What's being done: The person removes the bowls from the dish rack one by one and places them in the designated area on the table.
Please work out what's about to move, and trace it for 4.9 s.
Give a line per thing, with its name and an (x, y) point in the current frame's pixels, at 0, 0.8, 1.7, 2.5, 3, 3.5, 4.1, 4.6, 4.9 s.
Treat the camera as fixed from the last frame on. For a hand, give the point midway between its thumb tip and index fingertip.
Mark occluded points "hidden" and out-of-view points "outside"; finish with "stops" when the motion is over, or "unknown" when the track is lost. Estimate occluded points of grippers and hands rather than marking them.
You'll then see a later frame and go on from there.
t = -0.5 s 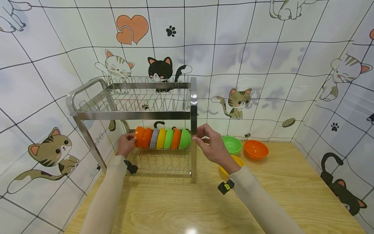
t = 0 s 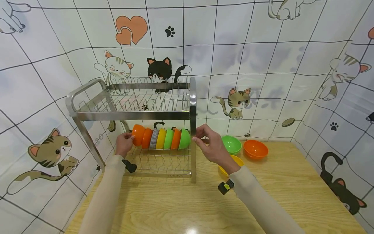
orange plastic bowl: (138, 135) (137, 129) (146, 128) (150, 134) (154, 138) (158, 142) (171, 152) (185, 160) (193, 163)
left hand: (135, 136) (132, 132) (139, 132) (145, 141) (148, 148) (151, 155) (160, 163) (175, 169) (183, 172)
right hand: (196, 137) (196, 137) (196, 137) (196, 139) (196, 139) (197, 139) (203, 148) (206, 164) (207, 174)

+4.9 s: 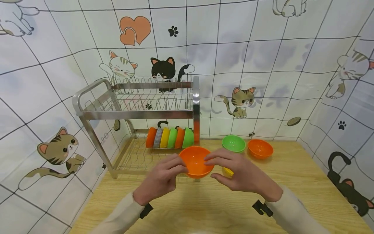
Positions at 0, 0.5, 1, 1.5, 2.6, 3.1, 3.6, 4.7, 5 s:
orange plastic bowl: (196, 162) (204, 164) (206, 164) (210, 162) (232, 145) (240, 140) (248, 136) (259, 141) (259, 143)
left hand: (186, 171) (192, 173) (196, 172) (199, 167) (193, 136) (198, 132) stops
right hand: (210, 172) (217, 180) (219, 182) (223, 180) (239, 159) (248, 152) (255, 147) (264, 151) (263, 153)

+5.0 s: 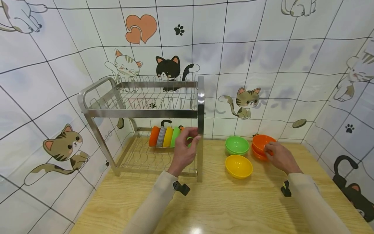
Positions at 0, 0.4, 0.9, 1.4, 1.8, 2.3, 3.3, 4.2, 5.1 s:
left hand: (203, 133) (203, 134) (202, 135) (203, 136) (202, 136) (202, 136) (202, 136) (201, 136) (178, 127)
right hand: (268, 155) (268, 157) (267, 157) (266, 156) (265, 153) (263, 148) (246, 142) (224, 140) (210, 131)

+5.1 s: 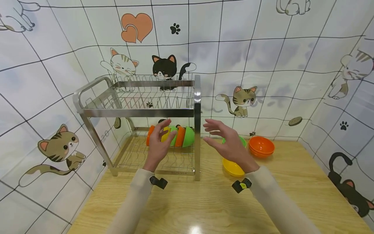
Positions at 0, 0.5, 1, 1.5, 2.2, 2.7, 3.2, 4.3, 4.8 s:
left hand: (175, 126) (162, 123) (154, 121) (152, 125) (152, 132) (152, 134) (152, 135) (150, 133) (150, 132)
right hand: (206, 130) (202, 128) (199, 128) stops

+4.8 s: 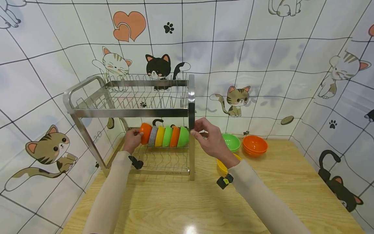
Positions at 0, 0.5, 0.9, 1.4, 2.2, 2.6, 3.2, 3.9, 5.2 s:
orange plastic bowl: (145, 133) (144, 130) (143, 127) (145, 126) (153, 129) (156, 133) (163, 142) (180, 153) (203, 164)
left hand: (144, 132) (141, 130) (140, 129) (142, 129) (150, 136) (152, 142) (157, 152) (169, 163) (192, 172)
right hand: (193, 130) (194, 130) (194, 130) (193, 130) (194, 131) (194, 131) (197, 133) (206, 147) (215, 181)

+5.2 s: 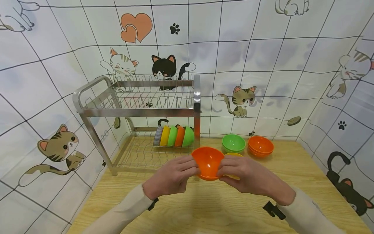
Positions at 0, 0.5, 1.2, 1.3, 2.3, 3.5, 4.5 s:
orange plastic bowl: (208, 163) (212, 162) (225, 151) (228, 149) (248, 135) (261, 140) (260, 143)
left hand: (197, 172) (204, 171) (195, 143) (193, 139) (198, 130) (199, 133) (199, 134)
right hand: (220, 181) (224, 181) (236, 170) (239, 167) (254, 149) (264, 148) (264, 152)

